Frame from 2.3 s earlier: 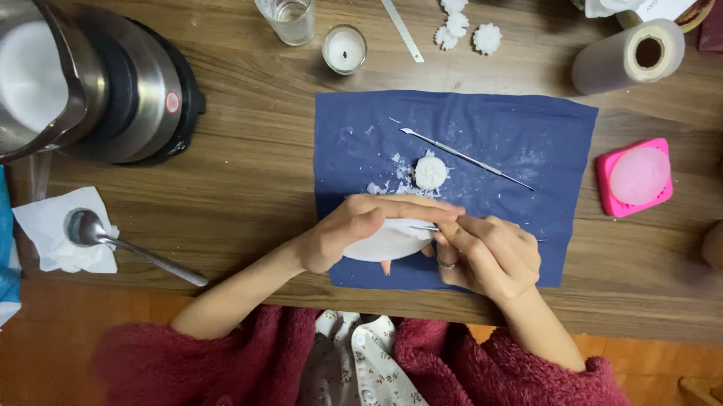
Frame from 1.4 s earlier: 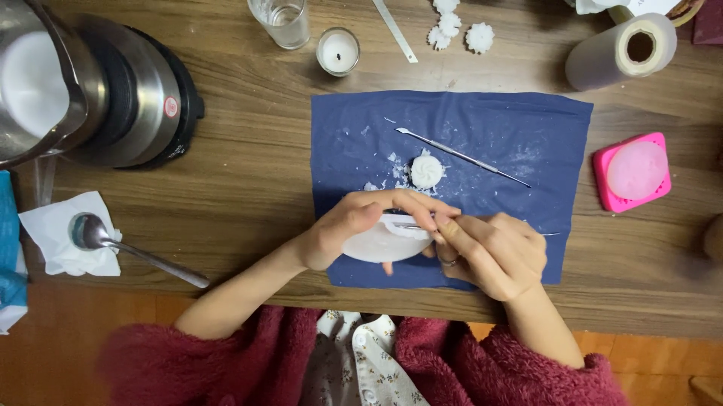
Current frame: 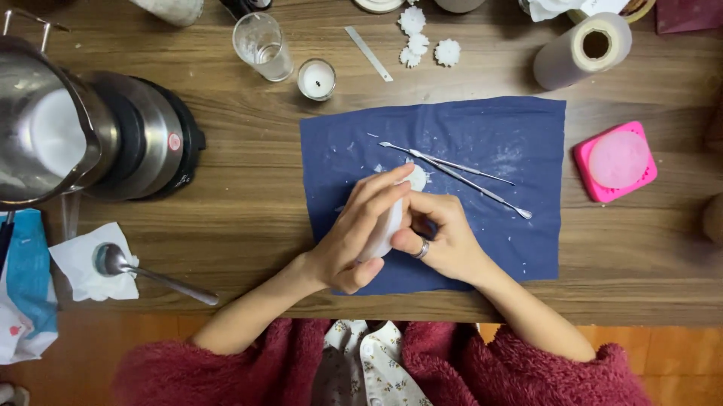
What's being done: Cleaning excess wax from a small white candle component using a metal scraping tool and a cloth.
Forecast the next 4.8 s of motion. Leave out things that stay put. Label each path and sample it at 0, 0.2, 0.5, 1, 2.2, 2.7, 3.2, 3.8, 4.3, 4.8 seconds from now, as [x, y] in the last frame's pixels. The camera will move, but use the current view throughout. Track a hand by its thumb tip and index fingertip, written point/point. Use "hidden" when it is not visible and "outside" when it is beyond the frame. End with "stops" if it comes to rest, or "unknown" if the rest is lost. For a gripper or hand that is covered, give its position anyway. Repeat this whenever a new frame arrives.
round translucent silicone mold: [382, 229] [377, 229] [387, 226] [389, 220] [380, 223] [392, 218] [387, 218] [384, 213] [386, 212] [389, 234]
left hand: [385, 264]/[408, 182] [377, 264]/[400, 183] [397, 259]/[412, 177] [402, 252]/[414, 181] [410, 259]/[412, 172] [391, 259]/[411, 193] [381, 244]/[402, 196] [378, 247]/[384, 207] [402, 259]/[378, 223] [391, 259]/[386, 238]
right hand: [382, 239]/[404, 237] [377, 232]/[394, 240] [386, 235]/[409, 245] [386, 246]/[414, 261] [386, 236]/[398, 242] [384, 242]/[415, 257] [386, 240]/[416, 258] [381, 232]/[407, 252] [375, 245]/[405, 250] [379, 257]/[422, 270]

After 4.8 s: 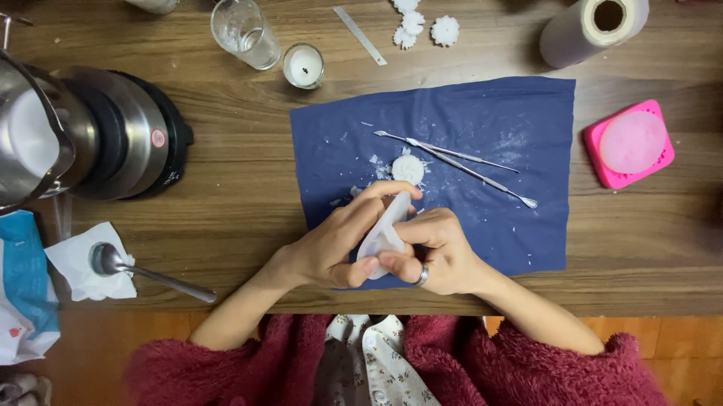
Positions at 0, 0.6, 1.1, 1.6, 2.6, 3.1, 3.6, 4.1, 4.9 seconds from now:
round translucent silicone mold: [384, 231] [385, 234] [385, 232] [376, 231] [379, 180] [398, 203] [390, 238] [398, 198] [391, 218]
thin white wax sheet piece: [390, 239] [396, 235] [398, 238] [407, 243] [411, 197] [409, 209] [407, 222] [404, 215] [400, 204]
left hand: [384, 259]/[381, 235] [373, 232]/[416, 205] [372, 228]/[401, 201] [362, 219]/[374, 230] [348, 189]/[374, 162] [390, 217]/[409, 180] [375, 230]/[407, 202] [385, 218]/[401, 180] [371, 209]/[396, 192]
right hand: [374, 254]/[420, 268] [386, 250]/[413, 267] [394, 248]/[420, 265] [414, 257]/[426, 273] [418, 219]/[409, 187] [393, 221]/[410, 224] [403, 236]/[417, 246] [386, 220]/[403, 214] [402, 210]/[409, 222]

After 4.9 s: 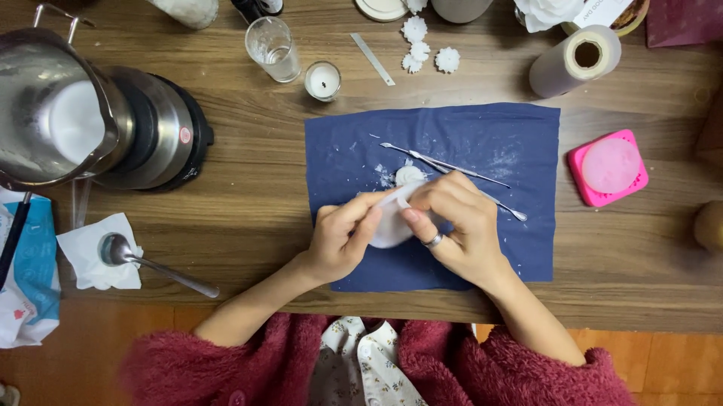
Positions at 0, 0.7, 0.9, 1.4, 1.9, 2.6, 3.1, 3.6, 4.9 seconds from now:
round translucent silicone mold: [394, 217] [392, 207] [392, 208] [396, 233] [411, 195] [418, 203] [379, 219] [345, 147] [377, 157]
thin white wax sheet piece: [403, 203] [401, 213] [401, 216] [399, 224] [416, 209] hidden hidden [453, 169] [43, 121]
left hand: [376, 207]/[400, 193] [397, 248]/[394, 180] [386, 235]/[400, 189] [376, 228]/[404, 201] [394, 250]/[406, 190] [390, 231]/[407, 204] [337, 196]/[353, 221] [311, 146]/[318, 125] [354, 167]/[353, 142]
right hand: [405, 208]/[410, 221] [387, 229]/[396, 228] [391, 226]/[400, 227] [401, 239]/[411, 243] [394, 224]/[419, 211] [409, 227]/[415, 236] [431, 243]/[433, 259] [508, 168]/[486, 180] [367, 199]/[397, 158]

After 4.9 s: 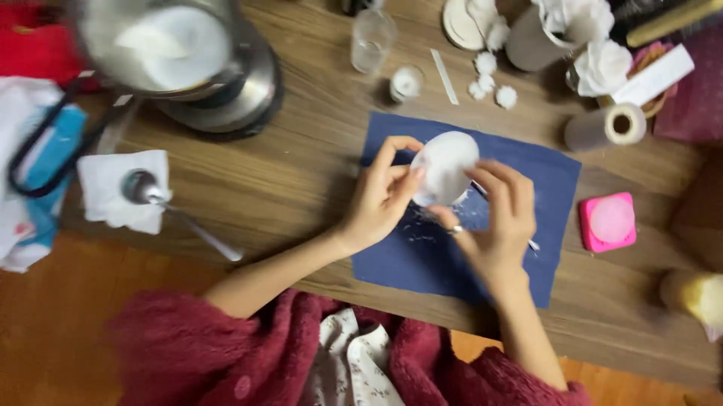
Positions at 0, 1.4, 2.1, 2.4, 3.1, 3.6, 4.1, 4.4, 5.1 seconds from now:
round translucent silicone mold: [444, 168] [450, 224] [444, 240] [463, 223] [453, 186] [442, 192] [449, 182] [448, 192] [445, 194]
left hand: [415, 174]/[418, 151] [430, 200]/[446, 204] [437, 210]/[434, 232] [440, 212]/[452, 208] [435, 208]/[441, 199] [421, 206]/[428, 212] [414, 191]/[419, 195] [426, 209]/[423, 216] [430, 213]/[422, 227]
right hand: [429, 205]/[469, 172] [481, 200]/[460, 193] [476, 213]/[450, 227] [479, 194]/[477, 192] [434, 208]/[456, 171] [433, 211]/[444, 179] [435, 215]/[457, 172] [431, 213]/[443, 180] [441, 215]/[438, 194]

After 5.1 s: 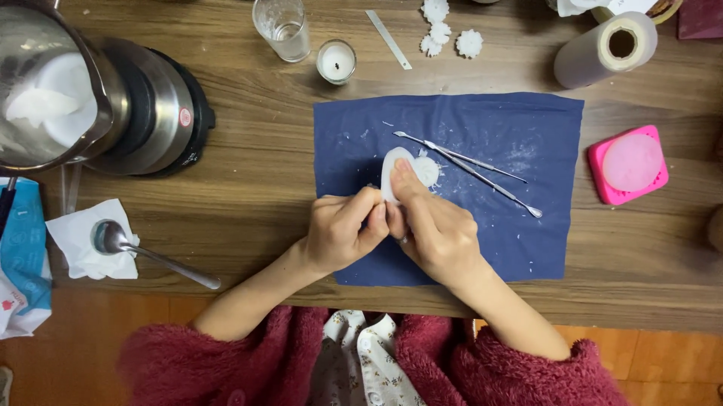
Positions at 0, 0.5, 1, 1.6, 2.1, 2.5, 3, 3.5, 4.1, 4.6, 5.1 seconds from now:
round translucent silicone mold: [398, 178] [400, 183] [418, 173] [409, 205] [409, 210] [403, 190] [411, 200] [408, 212] [402, 197] [410, 184] [390, 204]
left hand: [383, 202]/[380, 216] [387, 208]/[385, 221] [394, 198]/[406, 178] [389, 205]/[418, 183] [383, 200]/[412, 190] [374, 191]/[400, 172] [386, 205]/[411, 190] [380, 210]/[402, 201] [388, 198]/[406, 192] [384, 201]/[412, 168] [376, 187]/[407, 179]
right hand: [392, 204]/[388, 179] [405, 200]/[402, 190] [402, 203]/[415, 207] [397, 220]/[413, 234] [395, 223]/[409, 236] [392, 214]/[402, 220] [396, 214]/[413, 230] [392, 230]/[409, 249] [390, 218]/[415, 211] [413, 198]/[409, 211] [396, 210]/[402, 218]

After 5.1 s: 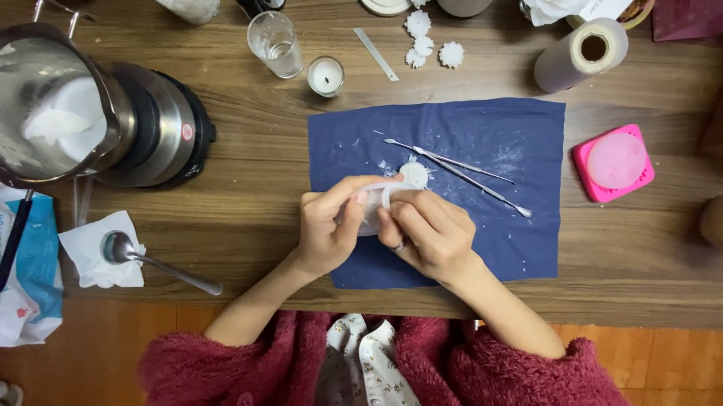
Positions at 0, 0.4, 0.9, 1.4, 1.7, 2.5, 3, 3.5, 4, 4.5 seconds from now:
round translucent silicone mold: [380, 205] [388, 186] [397, 188] [382, 206] [378, 205] [385, 193] [387, 198] [380, 194] [391, 185] [394, 200]
left hand: [365, 189]/[394, 181] [376, 198]/[396, 186] [388, 196]/[401, 170] [366, 197]/[392, 191] [354, 190]/[385, 191] [373, 198]/[395, 174] [378, 201]/[394, 179] [371, 192]/[395, 176] [381, 197]/[399, 158] [379, 209]/[401, 187]
right hand: [385, 211]/[392, 219] [385, 200]/[392, 203] [384, 204]/[396, 218] [385, 218]/[392, 233] [386, 215]/[391, 228] [375, 211]/[385, 216] [382, 208]/[390, 229] [380, 212]/[382, 230] [388, 200]/[401, 208] [388, 209]/[404, 232]

